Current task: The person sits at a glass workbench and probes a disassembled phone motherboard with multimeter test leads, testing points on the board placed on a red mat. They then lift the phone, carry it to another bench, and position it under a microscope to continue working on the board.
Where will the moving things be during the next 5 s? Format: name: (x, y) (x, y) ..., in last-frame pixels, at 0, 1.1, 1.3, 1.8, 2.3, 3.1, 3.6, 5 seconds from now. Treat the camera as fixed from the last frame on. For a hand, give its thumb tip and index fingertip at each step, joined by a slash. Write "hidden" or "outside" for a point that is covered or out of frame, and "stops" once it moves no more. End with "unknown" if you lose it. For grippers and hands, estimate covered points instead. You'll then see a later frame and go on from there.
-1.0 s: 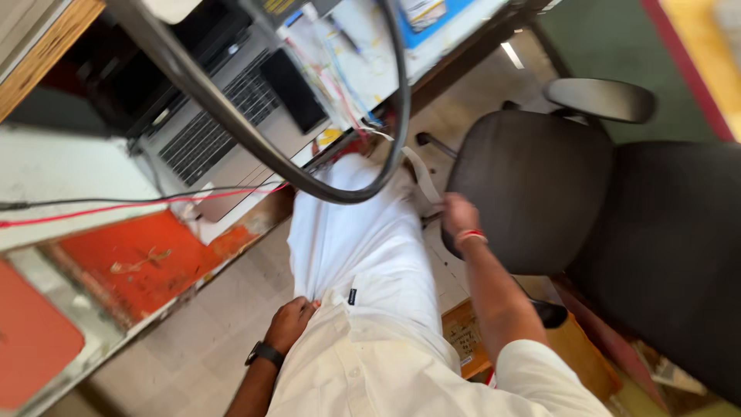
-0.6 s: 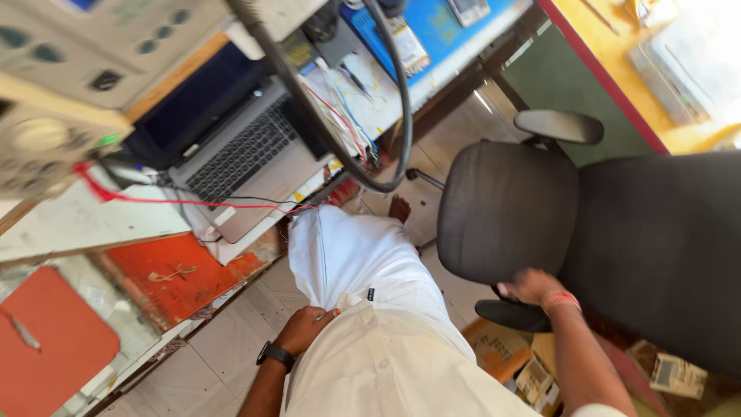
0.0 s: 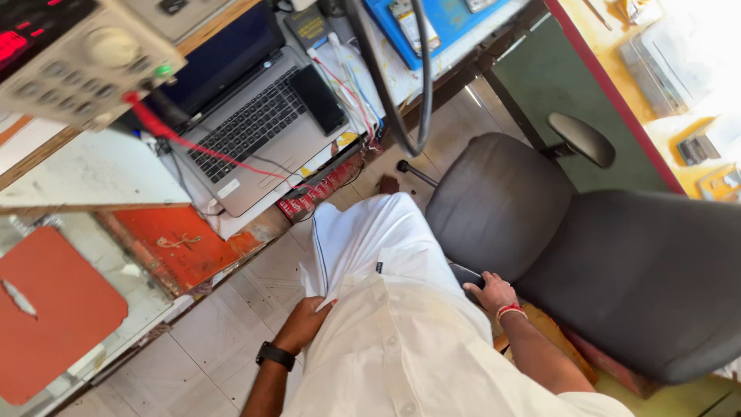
black office chair: (550, 243) (484, 246) (472, 246) (461, 266) (449, 255) (422, 239) (405, 217) (405, 217)
opened phone with white battery: (415, 25) (415, 25) (415, 25) (415, 25) (415, 25) (415, 25) (415, 25) (408, 12)
opened phone with black battery: (479, 3) (479, 3) (479, 3) (479, 3) (479, 3) (479, 3) (479, 3) outside
left hand: (343, 294)/(340, 310) (417, 155)/(410, 160) (399, 171)/(396, 177) (454, 229)/(437, 230) (437, 220)/(428, 222) (400, 215)/(390, 224) (422, 129)/(411, 125) (429, 20)/(382, 3)
right hand: (451, 277)/(477, 265) (524, 114)/(538, 106) (540, 84)/(553, 79) (538, 112)/(551, 110) (535, 119)/(548, 119) (536, 106)/(548, 108) (441, 126)/(429, 110) outside

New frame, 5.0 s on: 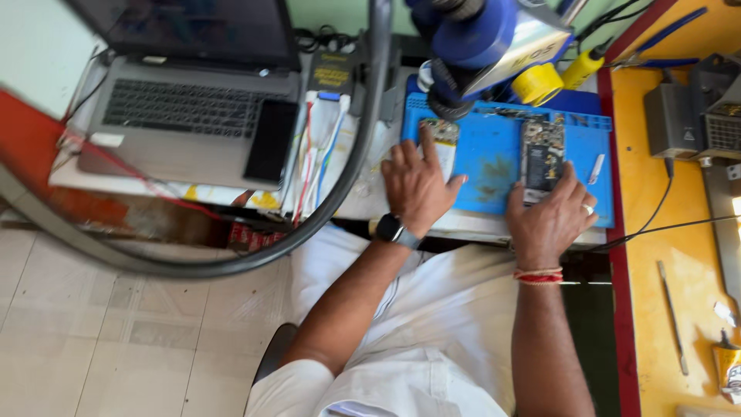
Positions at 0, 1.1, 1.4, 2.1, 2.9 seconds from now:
opened phone with white battery: (438, 148) (368, 157) (375, 164) stops
opened phone with black battery: (542, 156) (542, 157) (555, 155) (551, 151) (553, 177)
blue stereo microscope: (480, 49) (480, 49) (480, 49) (480, 49) (564, 85)
left hand: (465, 179)/(422, 122) (383, 178)/(357, 152) (389, 184)/(360, 155) (440, 150)/(417, 104) (497, 184)/(500, 118)
right hand: (517, 186)/(571, 162) (521, 181)/(575, 159) (534, 188)/(594, 159) (539, 168)/(550, 166) (496, 175)/(504, 171)

